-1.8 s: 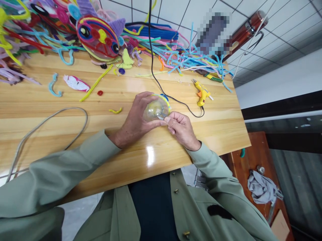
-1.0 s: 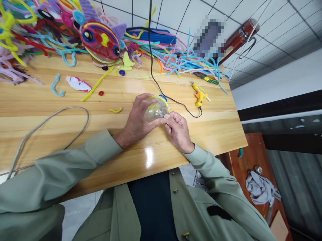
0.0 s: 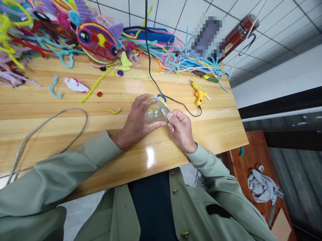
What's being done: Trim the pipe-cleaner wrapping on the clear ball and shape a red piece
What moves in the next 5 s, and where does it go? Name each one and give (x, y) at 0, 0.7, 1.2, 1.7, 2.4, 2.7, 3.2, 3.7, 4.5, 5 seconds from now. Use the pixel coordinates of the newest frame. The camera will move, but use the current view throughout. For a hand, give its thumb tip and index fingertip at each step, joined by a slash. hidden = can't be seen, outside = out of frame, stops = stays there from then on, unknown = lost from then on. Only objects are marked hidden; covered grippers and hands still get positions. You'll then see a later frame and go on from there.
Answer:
clear plastic ball wrapped with pipe cleaners: (156, 111) (158, 102) (160, 103) (160, 103) (160, 103) (161, 103) (157, 107) stops
small metal thread snips: (166, 114) (172, 124) (178, 123) (179, 125) (187, 118) (187, 117) (170, 110) (166, 114) (165, 114) (166, 116)
left hand: (165, 125)/(157, 101) (163, 118)/(160, 119) (171, 69)/(150, 82) unknown
right hand: (168, 111)/(172, 123) (169, 124)/(172, 131) (176, 123)/(179, 129) (177, 124)/(179, 130) (188, 118)/(187, 124) (186, 118)/(188, 123) (169, 111)/(174, 116) (165, 114)/(170, 120) (166, 113)/(169, 121) (165, 115)/(172, 122)

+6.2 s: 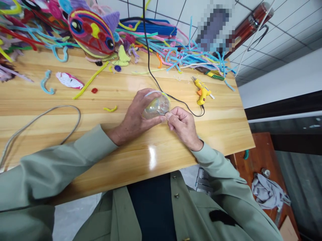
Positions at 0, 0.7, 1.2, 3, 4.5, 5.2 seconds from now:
small metal thread snips: (164, 113) (164, 115) (166, 114) (176, 107) (161, 117) (161, 117)
left hand: (165, 118)/(163, 95) (165, 120)/(164, 97) (167, 127)/(161, 89) (167, 77)/(162, 78) (164, 125)/(160, 97) (163, 125)/(159, 92)
right hand: (165, 113)/(169, 121) (164, 114)/(171, 122) (167, 112)/(172, 121) (181, 109)/(176, 113) (162, 118)/(167, 124) (162, 117)/(167, 123)

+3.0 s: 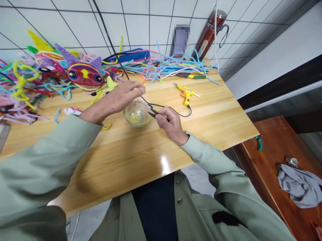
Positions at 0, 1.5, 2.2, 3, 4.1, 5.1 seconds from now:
clear plastic ball wrapped with pipe cleaners: (137, 113) (134, 120) (135, 119) (136, 119) stops
small metal thread snips: (153, 114) (144, 125) (144, 125) (142, 124) (144, 125) (147, 124)
left hand: (143, 91)/(143, 93) (148, 131)/(139, 109) (148, 132)/(138, 105) (149, 131)/(139, 105) (149, 130)/(141, 107) (149, 134)/(140, 106)
right hand: (154, 115)/(158, 119) (143, 126)/(153, 130) (142, 124)/(152, 129) (141, 124)/(152, 129) (142, 123)/(153, 128) (144, 126)/(155, 128)

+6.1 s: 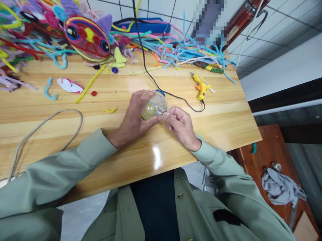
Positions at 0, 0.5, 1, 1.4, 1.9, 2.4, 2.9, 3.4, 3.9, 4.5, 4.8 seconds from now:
small metal thread snips: (161, 112) (161, 114) (162, 112) (163, 111) (164, 114) (164, 113) (162, 112) (163, 112) (163, 114) (173, 103) (170, 103)
left hand: (162, 119)/(159, 94) (161, 125)/(156, 92) (163, 120)/(159, 94) (163, 119)/(158, 94) (161, 124)/(154, 91) (162, 119)/(157, 93) (162, 120)/(156, 93) (163, 118)/(158, 94) (163, 127)/(159, 92) (160, 114)/(160, 105) (160, 105)/(155, 105)
right hand: (162, 111)/(166, 119) (160, 114)/(170, 120) (161, 113)/(170, 120) (162, 110)/(169, 119) (161, 114)/(169, 120) (161, 112)/(169, 120) (161, 113)/(169, 119) (162, 112)/(170, 120) (162, 113)/(170, 119) (175, 102)/(174, 109) (172, 103)/(167, 100)

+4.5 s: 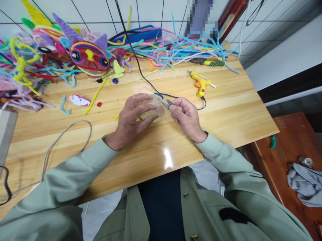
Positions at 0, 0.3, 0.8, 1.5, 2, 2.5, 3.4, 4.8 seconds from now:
clear plastic ball wrapped with pipe cleaners: (152, 109) (153, 110) (151, 114) (153, 115) (149, 115) (146, 113) stops
small metal thread snips: (168, 105) (166, 105) (182, 96) (173, 102) (167, 104) (164, 104) (153, 119) (156, 117)
left hand: (157, 117)/(156, 108) (156, 108)/(152, 109) (161, 56)/(150, 77) (156, 116)/(149, 99) (144, 109)/(148, 95) (150, 115)/(146, 95) (159, 127)/(147, 94) (156, 122)/(149, 99)
right hand: (168, 104)/(171, 110) (166, 105)/(164, 102) (177, 96)/(172, 100) (170, 102)/(167, 110) (163, 105)/(162, 112) (163, 106)/(163, 112) (150, 122)/(163, 126) (153, 119)/(164, 126)

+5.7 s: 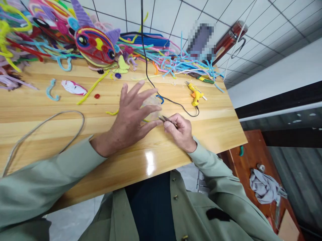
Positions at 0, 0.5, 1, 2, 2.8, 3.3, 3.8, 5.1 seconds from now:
clear plastic ball wrapped with pipe cleaners: (151, 110) (151, 110) (151, 110) (146, 109) (151, 107) (148, 101) (147, 102) (144, 97)
small metal thread snips: (167, 120) (175, 110) (179, 111) (181, 112) stops
left hand: (161, 123)/(158, 113) (182, 81)/(171, 90) unknown
right hand: (164, 122)/(167, 127) (176, 110)/(175, 118) (180, 109)/(179, 116) (149, 121)/(147, 94) (150, 120)/(149, 91) (149, 115)/(152, 87) (146, 115)/(152, 88) (141, 111)/(146, 85)

